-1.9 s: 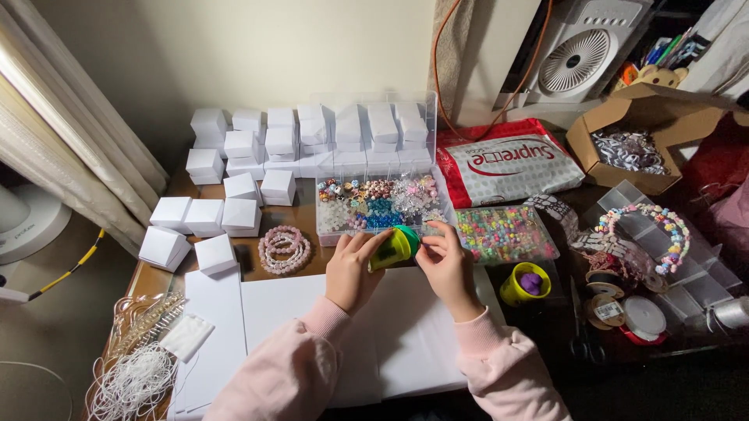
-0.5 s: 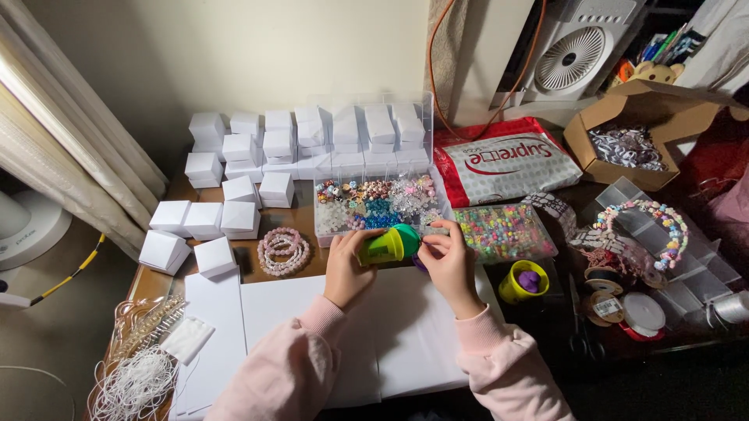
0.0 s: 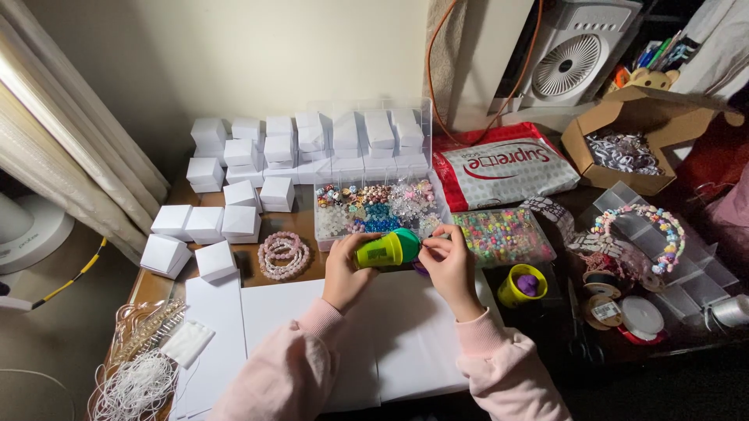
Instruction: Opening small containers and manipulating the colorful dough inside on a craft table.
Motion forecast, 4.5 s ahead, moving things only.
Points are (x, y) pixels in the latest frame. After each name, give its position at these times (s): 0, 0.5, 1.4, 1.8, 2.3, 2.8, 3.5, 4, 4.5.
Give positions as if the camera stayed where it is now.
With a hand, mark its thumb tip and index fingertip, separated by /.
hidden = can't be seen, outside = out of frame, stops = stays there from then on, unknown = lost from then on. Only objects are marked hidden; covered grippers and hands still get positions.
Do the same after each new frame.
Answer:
yellow dough tub: (379, 251) (377, 251) (370, 247) (354, 236) (363, 233) (382, 249) (396, 261) stops
green lid: (407, 244) (409, 246) (407, 246) (410, 237) (387, 274) (376, 280) stops
left hand: (376, 273)/(379, 234) (380, 272)/(377, 232) (372, 274)/(367, 231) (360, 263)/(349, 222) (360, 244)/(357, 219) (392, 260)/(381, 232) (398, 278)/(399, 251) (395, 274)/(394, 244) (398, 277)/(400, 251)
right hand: (422, 250)/(433, 237) (424, 249)/(439, 244) (428, 246)/(448, 245) (432, 243)/(449, 240) (406, 269)/(405, 257) (423, 244)/(415, 253) (422, 243)/(422, 257) (414, 248)/(410, 235) (413, 247)/(408, 243)

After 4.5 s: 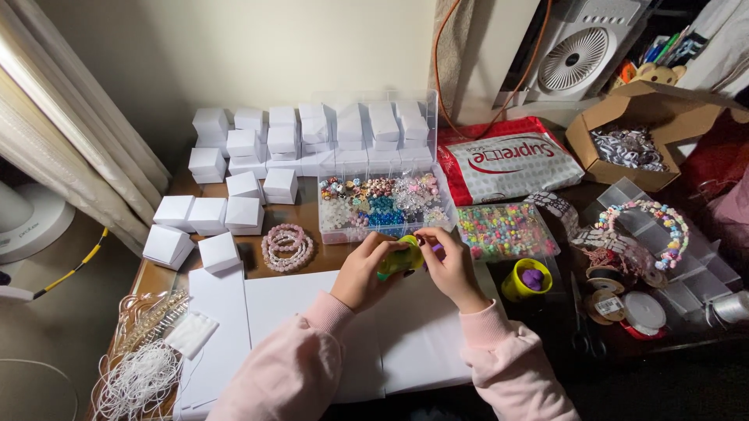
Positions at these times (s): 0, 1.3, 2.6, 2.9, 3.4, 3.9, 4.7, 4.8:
yellow dough tub: (400, 255) (401, 256) (398, 262) (396, 261) (399, 262) (378, 238) (363, 230) (364, 230)
left hand: (404, 271)/(406, 245) (403, 271)/(404, 239) (409, 277)/(399, 248) (408, 277)/(399, 247) (408, 274)/(400, 251) (389, 249)/(369, 222) (375, 235)/(351, 216) (374, 236)/(351, 217)
right hand: (420, 241)/(415, 237) (528, 272)/(531, 252) (418, 289)/(421, 258) (420, 285)/(419, 254) (432, 281)/(427, 247) (446, 284)/(444, 272) (468, 281)/(456, 252) (512, 271)/(500, 246)

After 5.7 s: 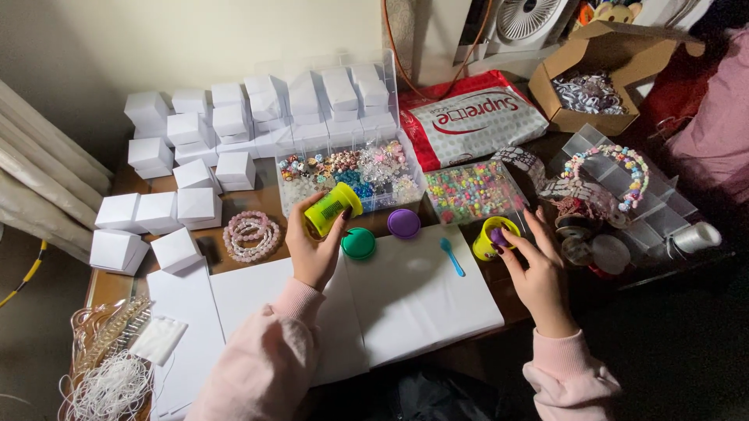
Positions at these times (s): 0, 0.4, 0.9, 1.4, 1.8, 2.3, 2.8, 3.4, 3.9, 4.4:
yellow dough tub: (332, 209) (345, 209) (321, 239) (318, 234) (322, 229) (327, 231) (329, 231) (327, 222) (327, 221) (341, 224)
small blue plastic spoon: (452, 256) (452, 256) (452, 256) (448, 251) (452, 252) (449, 258) (446, 257) (342, 211) (345, 209) (353, 210)
green dough: hidden (359, 204) (322, 239) (319, 234) (323, 229) (328, 231) (330, 231) (329, 223) (329, 222) (348, 223)
left hand: (346, 213)/(317, 194) (337, 214)/(337, 195) (312, 202)/(341, 215) (311, 204)/(336, 214) (311, 205)/(326, 216) (315, 201)/(328, 222) (320, 201)/(330, 224) (302, 191)/(332, 213) (310, 194)/(329, 218) (323, 204)/(332, 211)
right hand: (500, 246)/(503, 231) (508, 245)/(513, 225) (478, 253)/(483, 263) (458, 260)/(464, 254) (462, 265)/(463, 255) (459, 267)/(460, 255) (460, 268)/(457, 260) (352, 214)/(353, 212) (366, 197)/(357, 208) (362, 207)/(360, 219)

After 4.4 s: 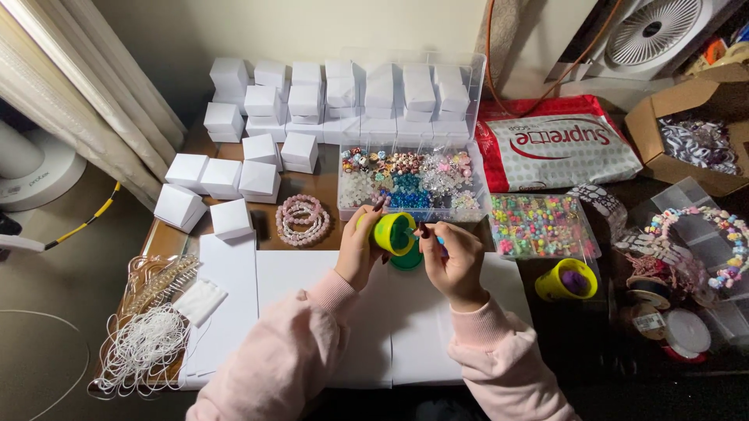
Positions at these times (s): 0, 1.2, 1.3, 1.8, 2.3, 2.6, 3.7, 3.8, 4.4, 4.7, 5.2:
yellow dough tub: (393, 234) (395, 229) (396, 228) (392, 228) (406, 244) (410, 245) (433, 270) (434, 272) (426, 266) (422, 264) (434, 278)
small blue plastic spoon: (419, 234) (424, 224) (424, 224) (423, 227) (435, 230) (452, 235) (480, 294) (481, 295) (490, 302) (494, 303) (472, 290)
green dough: (400, 235) (404, 231) (405, 231) (401, 229) hidden hidden (461, 311) (462, 311) (458, 320) stops
left hand: (380, 210)/(387, 219) (378, 205)/(389, 213) (378, 206)/(389, 215) (376, 208)/(383, 217) (410, 231)/(398, 223) (415, 235)/(403, 227) (436, 278)/(434, 249) (438, 279)/(436, 252) (429, 256)/(431, 245) (414, 237)/(419, 247) (433, 279)/(437, 257)
right hand: (424, 227)/(419, 238) (439, 204)/(424, 221) (439, 203)/(425, 219) (440, 203)/(427, 220) (438, 215)/(433, 234) (448, 226)/(441, 239) (488, 302)/(481, 297) (489, 304)/(482, 298) (504, 309)/(499, 305) (504, 305)/(497, 302) (481, 291)/(475, 288)

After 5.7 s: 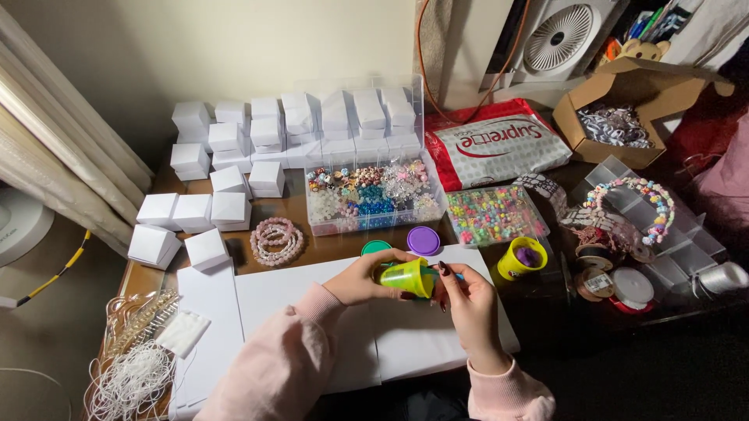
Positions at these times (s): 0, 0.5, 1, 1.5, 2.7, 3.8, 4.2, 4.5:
small blue plastic spoon: (437, 269) (438, 270) (437, 274) (436, 277) (438, 276) (429, 283) (431, 282) (432, 277)
left hand: (403, 298)/(411, 261) (405, 293)/(415, 257) (407, 291)/(415, 258) (407, 290)/(413, 257) (393, 283)/(412, 253) (406, 282)/(415, 254) stops
right hand: (442, 269)/(434, 270) (444, 269)/(435, 273) (444, 271)/(434, 275) (446, 272)/(436, 277) (448, 271)/(439, 278) (437, 285)/(430, 284) (444, 284)/(437, 284) (446, 282)/(440, 278)

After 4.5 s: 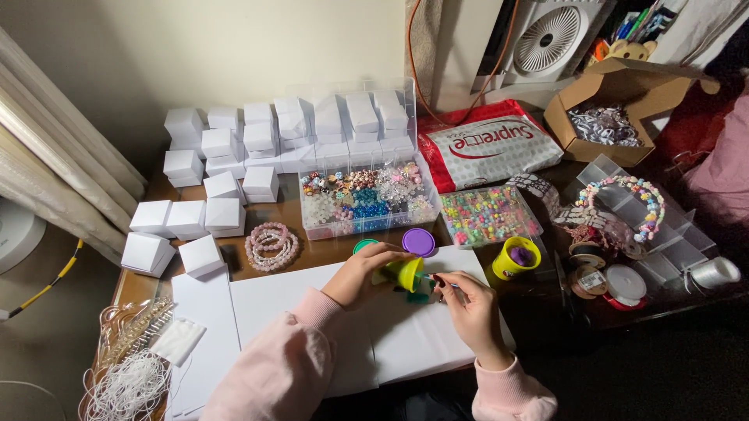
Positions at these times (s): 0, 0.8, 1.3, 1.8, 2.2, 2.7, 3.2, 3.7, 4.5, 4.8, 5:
left hand: (401, 282)/(413, 255) (391, 281)/(404, 253) (403, 288)/(410, 251) (402, 285)/(410, 257) (399, 280)/(411, 255) (390, 267)/(405, 246) (395, 268)/(415, 256) (375, 277)/(405, 251) (381, 291)/(390, 257) stops
right hand: (441, 282)/(435, 278) (443, 284)/(436, 283) (440, 283)/(434, 276) (435, 282)/(428, 276) (434, 284)/(425, 281) (434, 288)/(423, 284) (431, 288)/(420, 279) (426, 289)/(418, 283) (436, 291)/(428, 290) (437, 289)/(430, 288) (437, 286)/(429, 283)

